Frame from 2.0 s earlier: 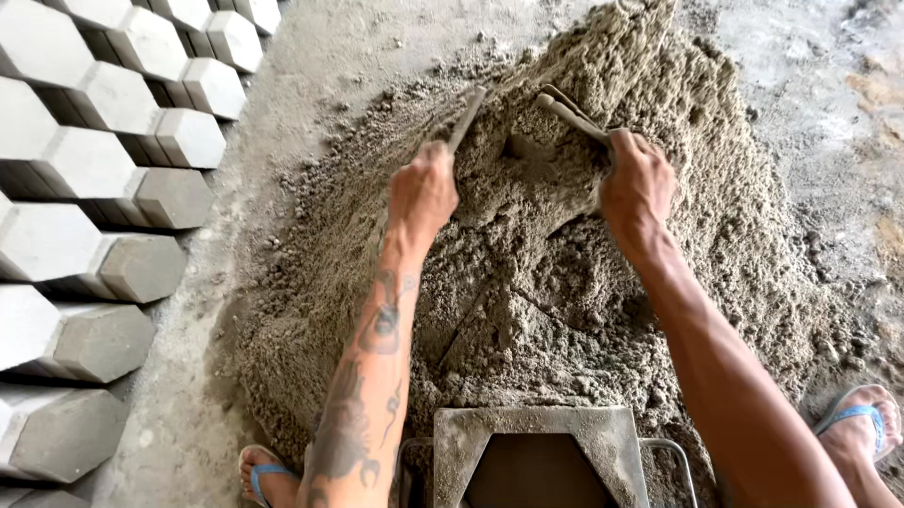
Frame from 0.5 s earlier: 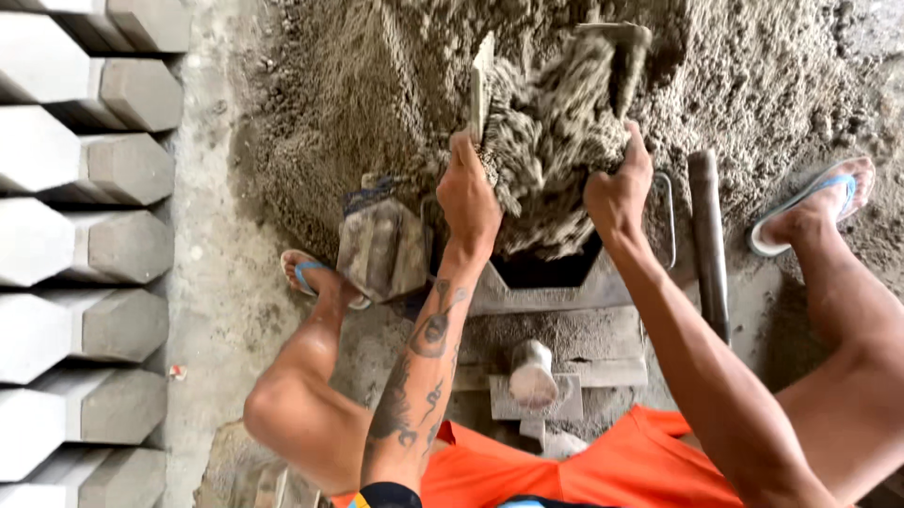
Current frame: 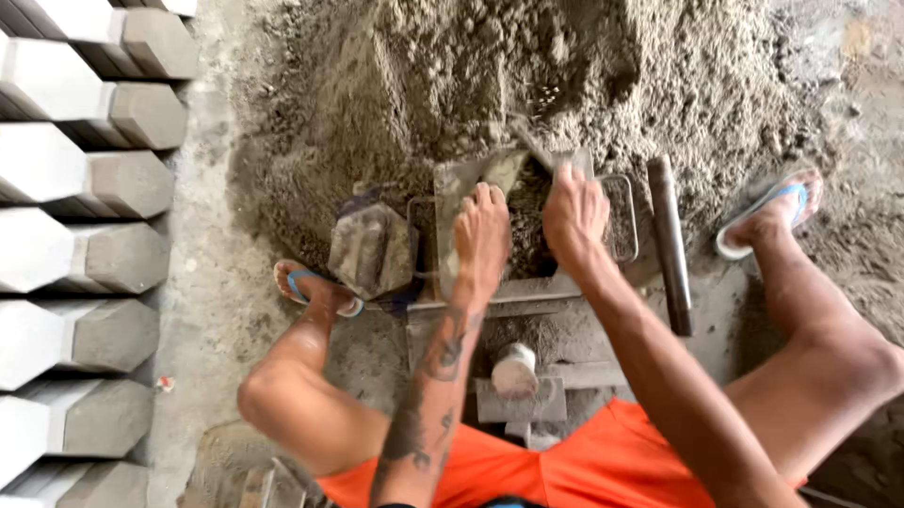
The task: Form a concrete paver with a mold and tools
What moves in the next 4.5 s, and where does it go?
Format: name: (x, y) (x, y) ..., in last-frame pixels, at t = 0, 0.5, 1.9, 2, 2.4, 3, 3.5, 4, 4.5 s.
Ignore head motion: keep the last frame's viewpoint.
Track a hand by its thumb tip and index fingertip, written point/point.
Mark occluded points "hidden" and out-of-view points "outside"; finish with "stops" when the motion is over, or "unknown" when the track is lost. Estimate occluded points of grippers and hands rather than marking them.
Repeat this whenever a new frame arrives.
narrow metal scraper plate: (473, 212) (440, 202) (463, 188) (487, 183) (516, 194) (442, 192) (448, 190) (501, 187) (489, 184)
wide metal scraper plate: (541, 151) (549, 106) (548, 188) (530, 196) (525, 240) (556, 112) (496, 137) (522, 134) (528, 193)
left hand: (495, 210)/(488, 195) (456, 237)/(445, 232) (485, 208)/(466, 205) (508, 214)/(487, 200) (503, 202)/(525, 186) (455, 225)/(444, 214) (460, 223)/(448, 208) (480, 215)/(485, 201) (501, 216)/(493, 211)
right hand: (570, 186)/(564, 174) (600, 111)/(585, 116) (571, 240)/(571, 228) (555, 246)/(553, 237) (565, 234)/(568, 231) (605, 126)/(594, 124) (537, 127)/(534, 133) (568, 169)/(557, 164) (558, 249)/(551, 236)

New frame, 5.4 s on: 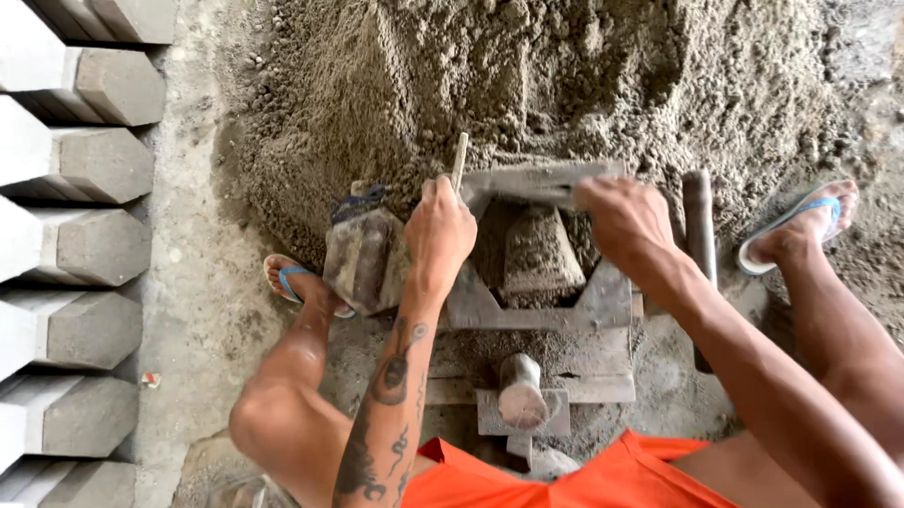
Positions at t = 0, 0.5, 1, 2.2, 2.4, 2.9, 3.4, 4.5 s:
narrow metal scraper plate: (459, 167) (490, 44) (477, 86) stops
wide metal scraper plate: (540, 183) (534, 59) (571, 63) stops
hexagonal press plate with reddish handle: (257, 497) (257, 497) (257, 497) (253, 440) (343, 338) (564, 232) (555, 233) (548, 230)
metal pipe: (701, 254) (701, 254) (701, 254) (701, 254) (701, 254) (701, 254) (701, 254) (756, 248)
left hand: (455, 204)/(449, 192) (479, 78)/(473, 66) (349, 177)/(350, 196) (248, 479)/(213, 464) (343, 386)/(299, 357) (568, 242)/(564, 207) (551, 228)/(552, 220) (518, 288)/(490, 193)
right hand: (592, 198)/(585, 203) (570, 115)/(573, 93) (460, 169)/(471, 190) (223, 490)/(203, 469) (308, 367)/(310, 353) (594, 190)/(605, 211) (590, 207)/(586, 222) (728, 356)/(621, 389)

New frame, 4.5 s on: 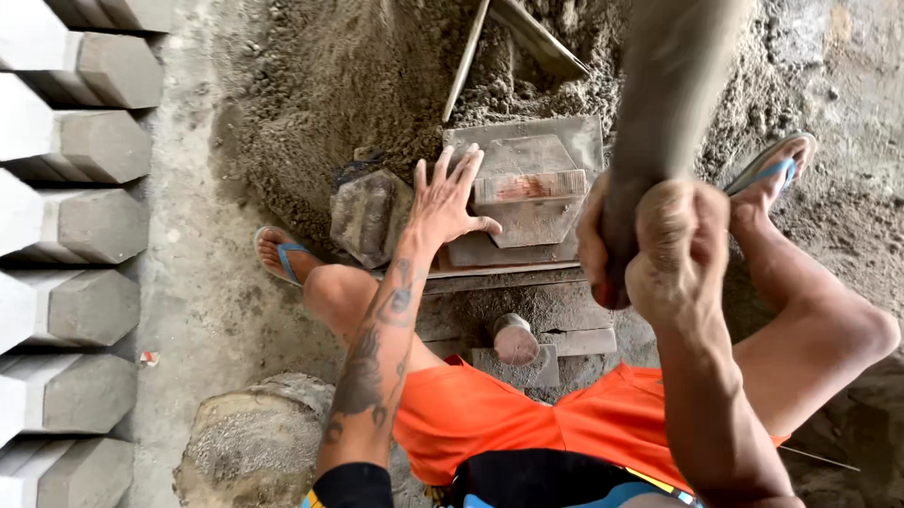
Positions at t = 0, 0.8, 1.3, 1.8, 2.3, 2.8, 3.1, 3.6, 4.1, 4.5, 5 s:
hexagonal press plate with reddish handle: (530, 188) (530, 188) (530, 188) (530, 188) (530, 188) (530, 188) (529, 185) (228, 339) (250, 479) outside hidden
metal pipe: (664, 120) (562, 222) (560, 299) (543, 234) (627, 219) (612, 210) stops
left hand: (505, 234)/(479, 154) (500, 232)/(483, 156) (496, 231)/(484, 153) (493, 234)/(484, 159) (540, 213)/(517, 149) (543, 209)/(513, 152) (518, 207)/(513, 179) (252, 353)/(218, 345) (282, 473)/(257, 477) (251, 381)/(247, 370) (859, 331)/(846, 312)
right hand: (645, 180)/(584, 238) (561, 245)/(559, 289) (567, 308)/(570, 349) (542, 257)/(543, 303) (636, 213)/(613, 259) (561, 208)/(573, 161) (554, 200)/(545, 177) (273, 318)/(239, 306) (280, 449)/(261, 450) (274, 374)/(257, 363) (866, 323)/(833, 311)

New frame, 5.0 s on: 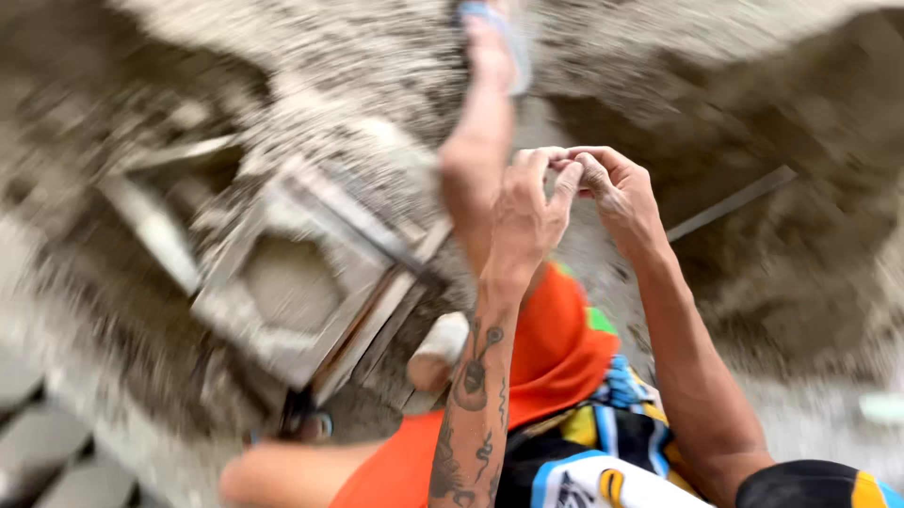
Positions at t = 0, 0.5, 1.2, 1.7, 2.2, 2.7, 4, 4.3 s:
pale rectangular scoop plate: (732, 203) (740, 220) (700, 249) (675, 260) (730, 206) (489, 114) (221, 303) (222, 291)
left hand: (574, 175)/(564, 159) (626, 250)/(607, 245) (635, 256)/(619, 254) (633, 256)/(617, 253) (653, 171)/(644, 165) (236, 262)/(249, 221) (300, 288)/(298, 286) (257, 303)/(261, 298)
right hand: (581, 156)/(563, 159) (725, 234)/(718, 240) (690, 258)/(676, 257) (650, 270)/(651, 270) (703, 225)/(713, 224) (518, 141)/(526, 142) (302, 267)/(322, 265) (309, 266)/(327, 260)

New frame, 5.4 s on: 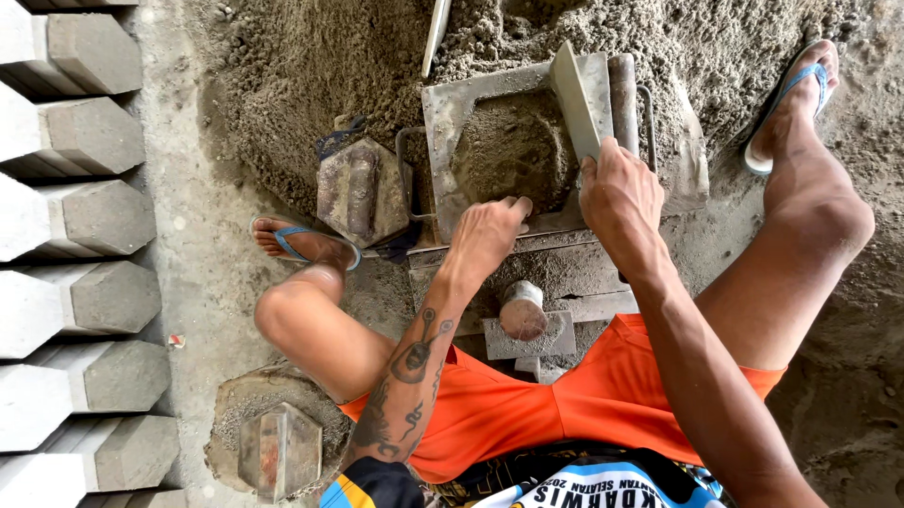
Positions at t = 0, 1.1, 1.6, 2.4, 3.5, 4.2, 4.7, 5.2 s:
pale rectangular scoop plate: (576, 113) (574, 115) (492, 161) (642, 165) (640, 151) (613, 158) (488, 158) (650, 172)
left hand: (519, 224)/(525, 213) (538, 185)/(530, 188) (417, 129)/(434, 132) (481, 145)/(466, 100) (562, 195)/(557, 177) (566, 178)/(549, 183) (421, 142)/(427, 122) (488, 144)/(473, 102)
right hand: (590, 160)/(595, 170) (589, 160)/(593, 173) (510, 195)/(528, 215) (658, 171)/(657, 201) (657, 170)/(655, 186) (637, 176)/(634, 187) (495, 177)/(512, 186) (664, 185)/(664, 207)

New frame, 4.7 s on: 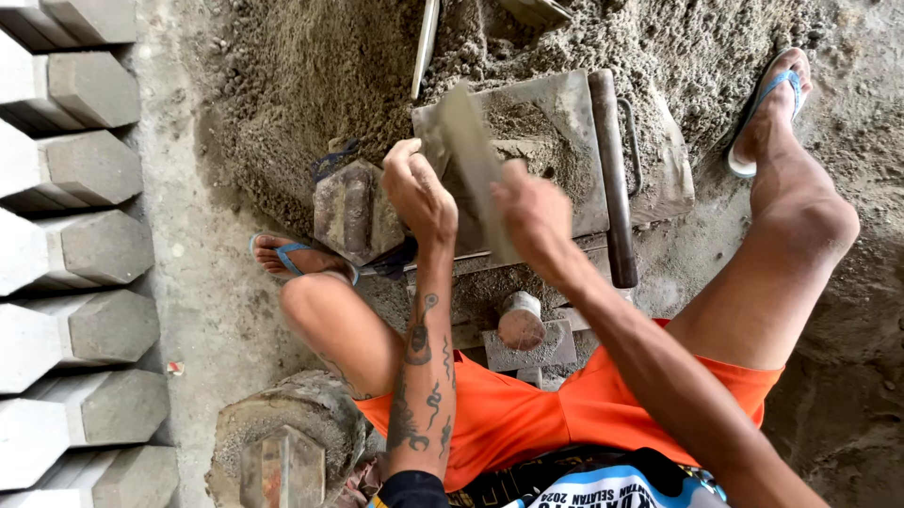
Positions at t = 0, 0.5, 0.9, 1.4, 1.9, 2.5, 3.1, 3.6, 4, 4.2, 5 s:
pale rectangular scoop plate: (477, 172) (634, 179) (602, 165) (496, 153) outside (829, 382) stops
left hand: (411, 159)/(417, 140) (476, 159)/(460, 120) (479, 156)/(459, 116) (510, 130)/(489, 93) outside outside/(850, 306) outside (481, 160)/(498, 125) (445, 164)/(433, 115) (391, 148)/(378, 87) (471, 149)/(458, 108)
right hand: (485, 190)/(501, 198) (648, 192)/(650, 213) (614, 175)/(625, 198) (520, 178)/(525, 197) outside (871, 358)/(895, 362) outside (577, 180)/(567, 171) (535, 172)/(530, 159) (489, 213)/(489, 181) (496, 179)/(489, 177)

